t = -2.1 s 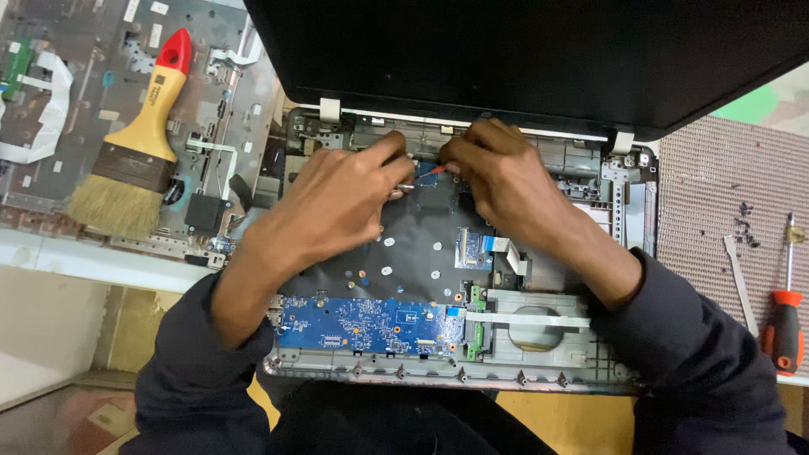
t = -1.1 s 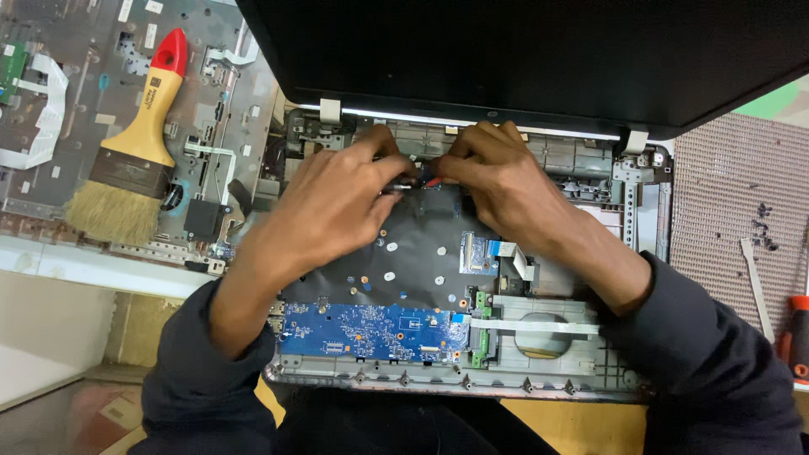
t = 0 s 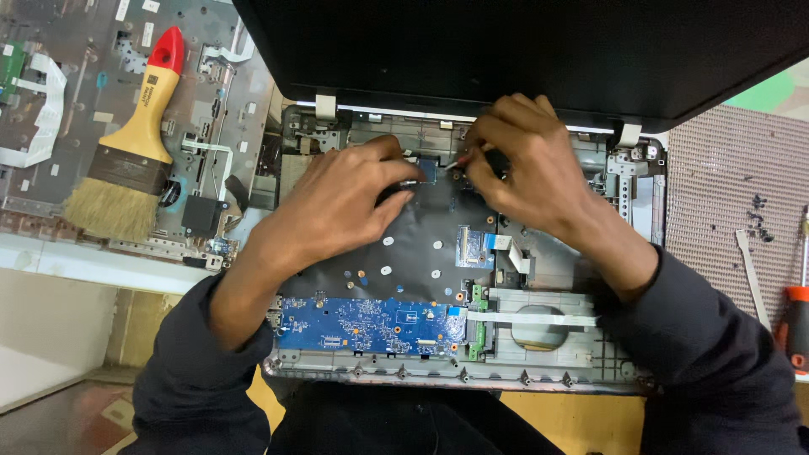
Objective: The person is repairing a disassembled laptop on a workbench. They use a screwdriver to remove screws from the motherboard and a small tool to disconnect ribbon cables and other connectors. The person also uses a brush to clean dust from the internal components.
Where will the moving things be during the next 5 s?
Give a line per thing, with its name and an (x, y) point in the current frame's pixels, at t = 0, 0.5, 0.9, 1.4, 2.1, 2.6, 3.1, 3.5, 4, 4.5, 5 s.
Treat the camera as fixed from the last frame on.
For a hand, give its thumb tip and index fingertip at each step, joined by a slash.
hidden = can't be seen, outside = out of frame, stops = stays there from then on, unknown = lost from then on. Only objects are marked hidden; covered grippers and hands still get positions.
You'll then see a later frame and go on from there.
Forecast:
small red and yellow screwdriver: (465, 159) (467, 153) (464, 157) (465, 161) (470, 158) (478, 141) (476, 145) (476, 147) (461, 142) (424, 180) (427, 199)
black precision screwdriver with metal tip: (397, 187) (401, 192) (404, 190) (422, 182) hidden hidden hidden hidden (338, 116) (359, 136) (348, 118)
left hand: (411, 201)/(420, 182) (413, 206)/(418, 192) (415, 202)/(425, 179) (419, 194)/(437, 176) (418, 182)/(452, 176) (426, 184)/(442, 169) (424, 193)/(445, 179) (422, 186)/(451, 177) (354, 107)/(364, 99) (360, 155)/(368, 145) (354, 124)/(350, 96)
right hand: (475, 160)/(476, 162) (481, 151)/(483, 152) (479, 156)/(475, 158) (476, 160)/(476, 162) (481, 160)/(483, 162) (468, 162)/(477, 152) (460, 170)/(472, 149) (461, 171)/(479, 152) (463, 154)/(465, 147) (445, 186)/(420, 175) (424, 210)/(415, 191)

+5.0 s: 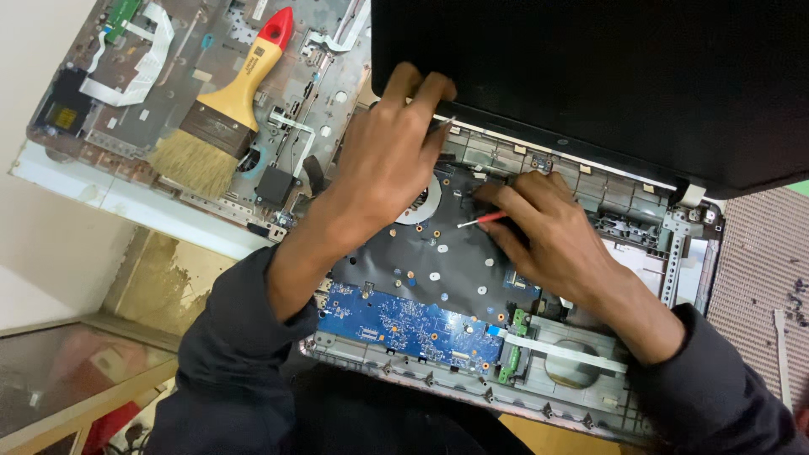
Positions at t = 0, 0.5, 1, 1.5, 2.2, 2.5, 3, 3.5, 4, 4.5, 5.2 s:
open disassembled black laptop: (518, 210) (518, 210) (518, 210) (518, 210) (518, 210) (518, 210) (518, 210) (518, 210) (518, 210) (539, 232) (546, 220)
small red and yellow screwdriver: (493, 216) (483, 239) (479, 239) (471, 244) (472, 241) (482, 234) (545, 237) (574, 349) (557, 411) hidden hidden
black precision screwdriver with metal tip: (440, 125) (419, 127) (404, 238) (406, 263) (393, 252) (407, 254) (442, 327) (399, 323) (357, 318) (363, 356) (366, 338)
left hand: (443, 131)/(449, 105) (469, 125)/(480, 123) (408, 245)/(424, 233) (414, 273)/(421, 231) (413, 258)/(424, 239) (422, 258)/(428, 235) (459, 397)/(474, 319) (450, 381)/(489, 321) (390, 387)/(462, 353) (458, 421)/(474, 395) (515, 425)/(508, 400)
right hand: (487, 227)/(483, 206) (484, 245)/(438, 231) (478, 254)/(436, 221) (489, 244)/(450, 220) (487, 244)/(451, 216) (491, 239)/(463, 214) (537, 247)/(509, 233) (582, 368)/(562, 321) (537, 430)/(542, 372) outside (802, 396)/outside

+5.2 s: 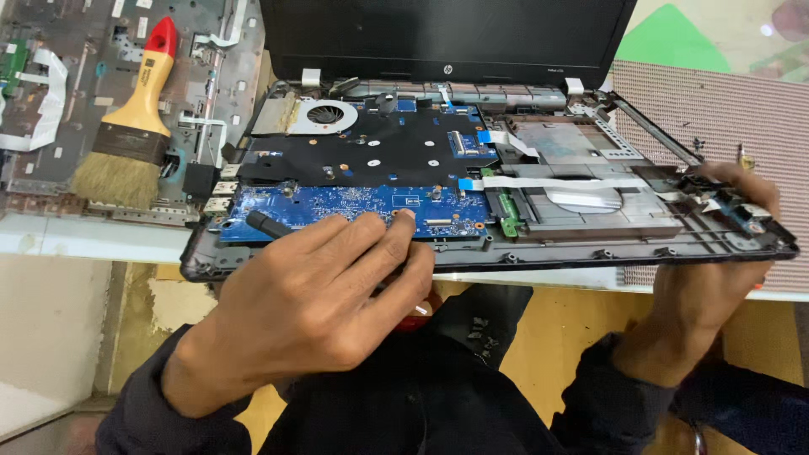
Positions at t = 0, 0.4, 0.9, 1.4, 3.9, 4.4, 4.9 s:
open disassembled black laptop: (458, 142) (460, 156) (464, 127) (539, 43) (505, 53) (511, 55) (487, 68)
black precision screwdriver with metal tip: (281, 233) (264, 258) (427, 221) hidden hidden hidden hidden
left hand: (429, 270)/(420, 255) (423, 310)/(399, 286) (391, 172)/(392, 212) outside/(432, 16) (249, 63)/(244, 40) (288, 75)/(273, 79) (285, 113)/(266, 118)
right hand: (683, 205)/(725, 180) (733, 263)/(727, 246) (752, 229)/(773, 178) (798, 120)/(762, 159) unknown

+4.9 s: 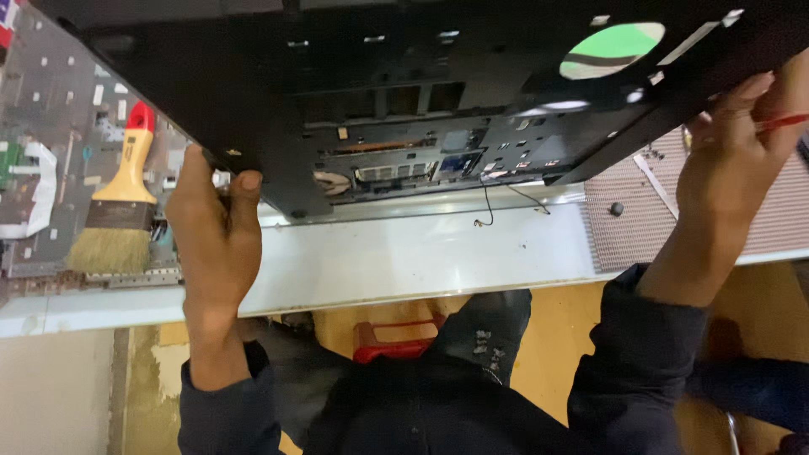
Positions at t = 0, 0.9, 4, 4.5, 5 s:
open disassembled black laptop: (436, 101) (428, 92) (396, 113) (365, 110) (429, 92)
small red and yellow screwdriver: (784, 121) hidden hidden hidden (650, 102)
left hand: (250, 173)/(235, 179) (247, 125)/(242, 124) (248, 181)/(234, 125) (243, 172)/(254, 149) (262, 166)/(257, 140)
right hand: (764, 73)/(784, 33) (725, 31)/(705, 22) unknown

